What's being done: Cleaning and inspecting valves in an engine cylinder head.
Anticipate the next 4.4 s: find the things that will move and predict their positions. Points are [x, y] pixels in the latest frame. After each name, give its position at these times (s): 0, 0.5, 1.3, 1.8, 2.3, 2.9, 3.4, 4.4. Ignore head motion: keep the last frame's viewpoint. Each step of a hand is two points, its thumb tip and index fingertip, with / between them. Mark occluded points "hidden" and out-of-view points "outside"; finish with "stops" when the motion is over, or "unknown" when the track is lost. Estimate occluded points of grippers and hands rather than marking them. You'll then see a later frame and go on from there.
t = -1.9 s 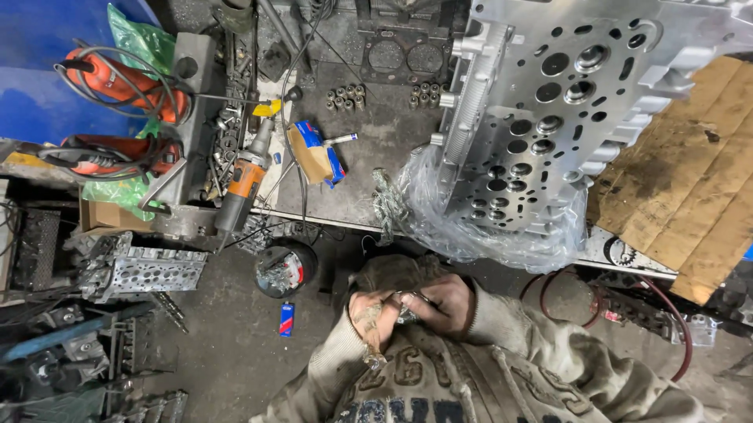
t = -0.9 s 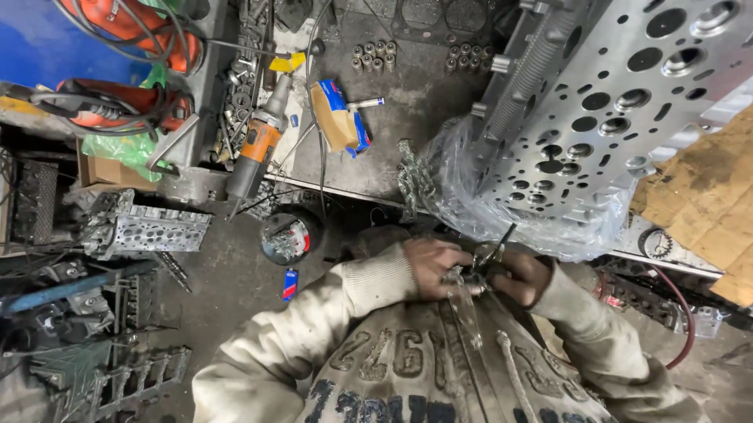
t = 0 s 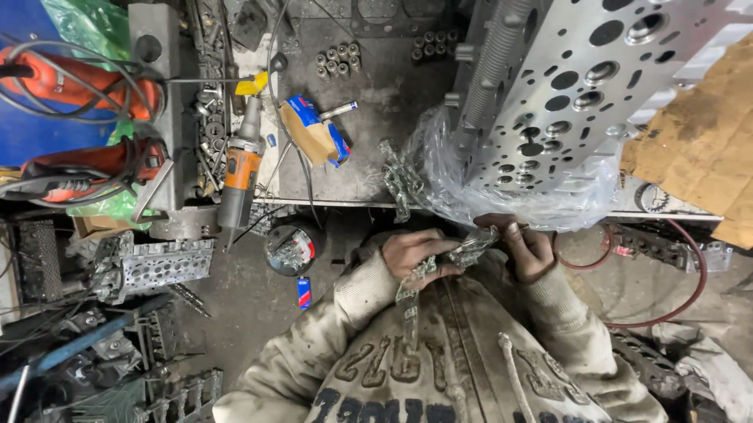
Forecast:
steel engine valve: [496, 234] [531, 211] [581, 178] [562, 164] [546, 164] [502, 142] [492, 149] [569, 161]
clear printed plastic sleeve: [424, 270] [488, 231] [446, 203] [438, 136] hidden hidden hidden [363, 88]
open blue cardboard box: [314, 130] [314, 130] [314, 130] [314, 130] [314, 130] [314, 130] [268, 81] [369, 89]
left hand: [456, 272]/[458, 243] [504, 223]/[492, 205] [469, 207]/[464, 190] [441, 138]/[456, 120] [427, 64]/[430, 40] [413, 37]/[423, 48] [442, 55]/[449, 67] [380, 59]/[380, 88]
right hand: [513, 225]/[487, 219] [541, 160]/[520, 140] [581, 168]/[551, 186] [524, 165]/[530, 146] [509, 158]/[521, 146] [470, 149]/[515, 133] [460, 149]/[503, 136] [537, 196]/[550, 186]

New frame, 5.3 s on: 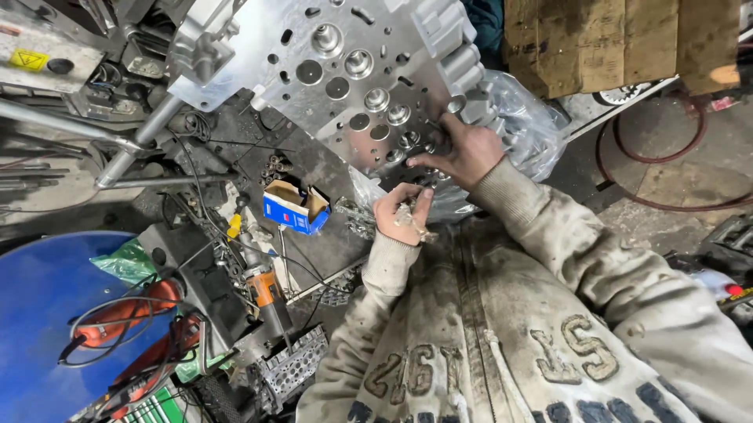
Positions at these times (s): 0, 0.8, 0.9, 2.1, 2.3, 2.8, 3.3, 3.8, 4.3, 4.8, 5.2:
steel engine valve: hidden [479, 171] [472, 184] [439, 139] [442, 132] [442, 132] [442, 132] [453, 123] [436, 110] stops
clear printed plastic sleeve: [408, 219] [483, 213] [474, 239] [354, 230] [342, 234] [377, 222] hidden hidden hidden [371, 212] [371, 212]
clear printed plastic sleeve: hidden hidden hidden hidden hidden hidden hidden [381, 213] [362, 225] [426, 242] [434, 278]
left hand: [430, 191]/[421, 193] [487, 218]/[472, 192] [479, 215]/[465, 200] [353, 211]/[355, 222] [350, 226]/[345, 227] [390, 222]/[374, 230] [392, 226]/[380, 223] [392, 229]/[381, 226] [366, 229]/[360, 227] [430, 270]/[423, 243] [431, 261]/[422, 232]
right hand: [416, 166]/[440, 140] [476, 135]/[460, 162] [470, 149]/[458, 172] [460, 165]/[456, 155] [472, 156]/[498, 74] [473, 143]/[533, 42] [490, 133]/[494, 100] [477, 141]/[481, 148] [438, 125]/[441, 118] [434, 196]/[428, 179] [446, 261]/[440, 243]

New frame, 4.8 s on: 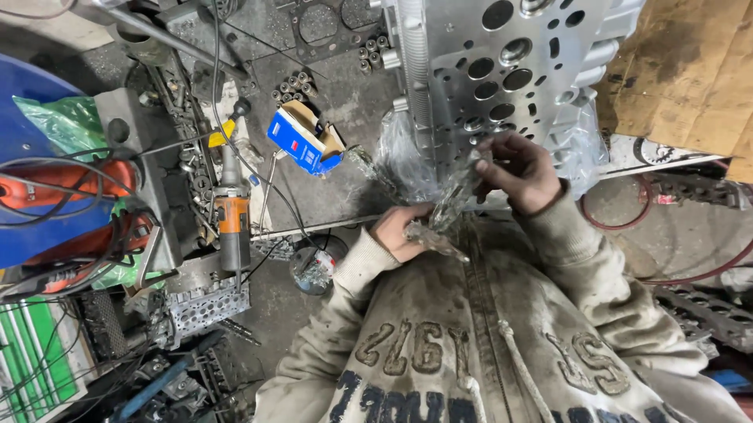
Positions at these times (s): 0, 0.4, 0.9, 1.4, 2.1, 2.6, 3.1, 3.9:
clear printed plastic sleeve: [445, 217] [443, 256] [432, 282] [437, 289] [454, 308] [452, 307] [469, 274] [473, 303]
left hand: [435, 247]/[433, 218] [446, 238]/[448, 207] [486, 241]/[483, 237] [473, 229]/[474, 225] [490, 277]/[483, 238] [507, 272]/[487, 272] [459, 279]/[437, 288] [504, 291]/[493, 280]
right hand: [478, 173]/[475, 154] [462, 242]/[456, 224] [485, 231]/[468, 257] [488, 228]/[477, 257] [489, 261]/[472, 249] [491, 258]/[473, 265] [543, 202]/[517, 219] [517, 245]/[503, 225]

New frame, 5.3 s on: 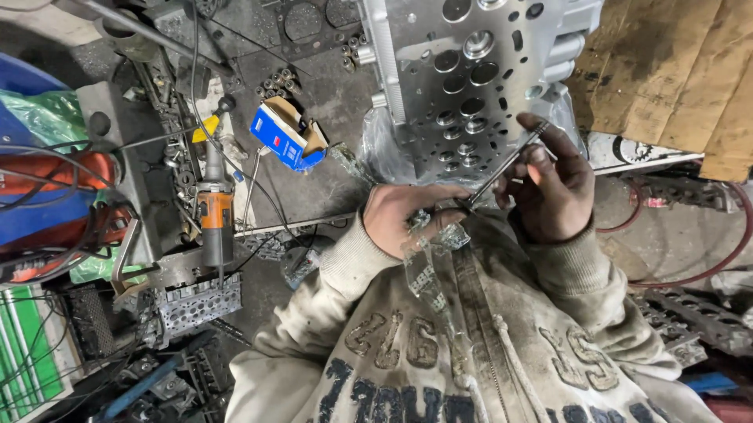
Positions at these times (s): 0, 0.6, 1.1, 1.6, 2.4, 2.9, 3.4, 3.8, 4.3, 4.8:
steel engine valve: [504, 168] [475, 191] [467, 211] [484, 214] [511, 211] [563, 189] [569, 199] [615, 194] [507, 203] [417, 201]
clear printed plastic sleeve: [428, 268] [414, 254] [413, 257] [398, 261] [427, 266] [454, 237] [429, 247] [358, 182] [331, 186] [331, 186]
left hand: [460, 222]/[466, 195] [462, 204]/[454, 185] [435, 171]/[434, 156] [433, 182]/[447, 150] [467, 182]/[475, 149] [506, 200]/[489, 138] [442, 276]/[465, 200] [337, 166]/[333, 176] [365, 196]/[327, 147] [425, 209]/[440, 203]
right hand: [537, 151]/[527, 128] [473, 186]/[468, 172] [493, 265]/[475, 197] [509, 256]/[502, 232] [552, 282]/[530, 250] [590, 245]/[597, 218] [618, 244]/[621, 222] [685, 226]/[652, 194] [534, 211]/[521, 202] [446, 236]/[439, 219]

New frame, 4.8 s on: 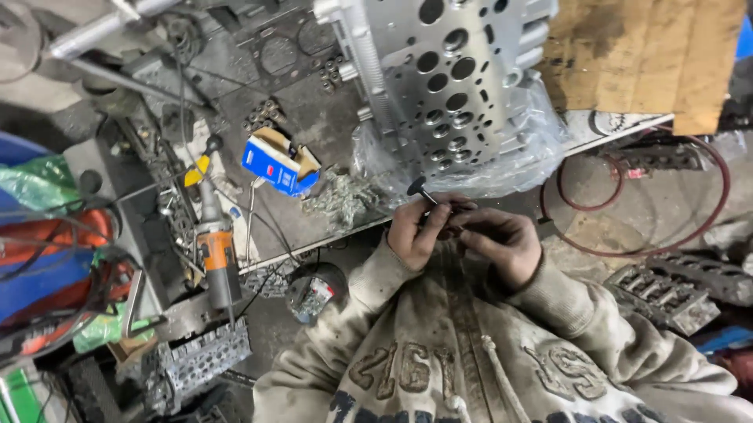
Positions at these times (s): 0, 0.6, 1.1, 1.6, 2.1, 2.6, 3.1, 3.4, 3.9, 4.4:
steel engine valve: [438, 206] [502, 176] [550, 196] [558, 231] [536, 249] [512, 267] [487, 285] [485, 287] [495, 266] [495, 266]
blue cloth rag: outside outside [580, 1] outside [601, 307] [536, 300] [528, 249] [518, 247] [549, 279] [565, 275]
left hand: [449, 211]/[462, 205] [502, 170]/[514, 181] [546, 182]/[558, 183] [551, 209]/[575, 210] [530, 267]/[527, 249] [500, 265]/[509, 288] [471, 257]/[504, 287] [473, 257]/[507, 287] [486, 252]/[491, 269] [473, 271]/[450, 247]
right hand: [470, 237]/[460, 221] [576, 145]/[568, 138] [541, 43]/[545, 33] outside [536, 249]/[537, 234] [519, 248]/[513, 241] [515, 215]/[501, 205] [510, 215]/[490, 207] [493, 234]/[486, 244] [486, 234]/[481, 256]

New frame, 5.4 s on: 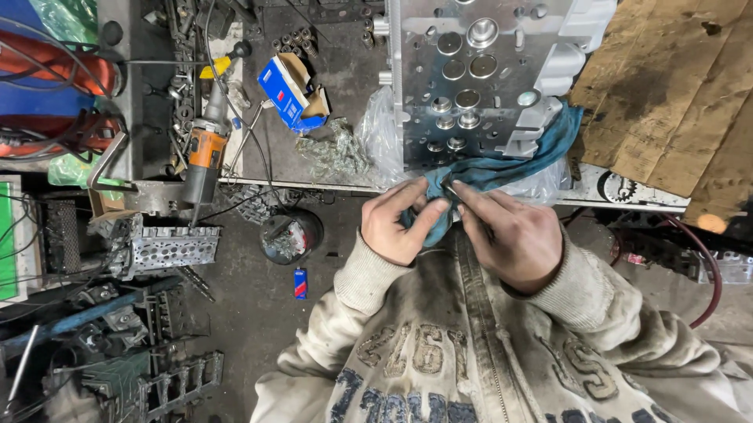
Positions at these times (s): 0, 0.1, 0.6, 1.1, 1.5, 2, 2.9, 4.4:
steel engine valve: [456, 197] [463, 195] [490, 163] [451, 189] hidden hidden [400, 125] [428, 220]
blue cloth rag: [488, 173] [495, 170] [511, 156] [488, 153] [444, 132] [430, 125] [430, 132] [424, 162]
left hand: [436, 201]/[425, 182] [444, 197]/[432, 181] [455, 174]/[446, 156] [425, 153]/[425, 144] [420, 109]/[401, 98] [423, 87]/[382, 84] [398, 150]/[381, 148] [390, 189]/[393, 172]
right hand: [464, 213]/[455, 182] [466, 208]/[461, 183] [497, 173]/[477, 172] outside outside [491, 4]/[477, 11] [585, 25]/[559, 31] [429, 224]/[442, 247]

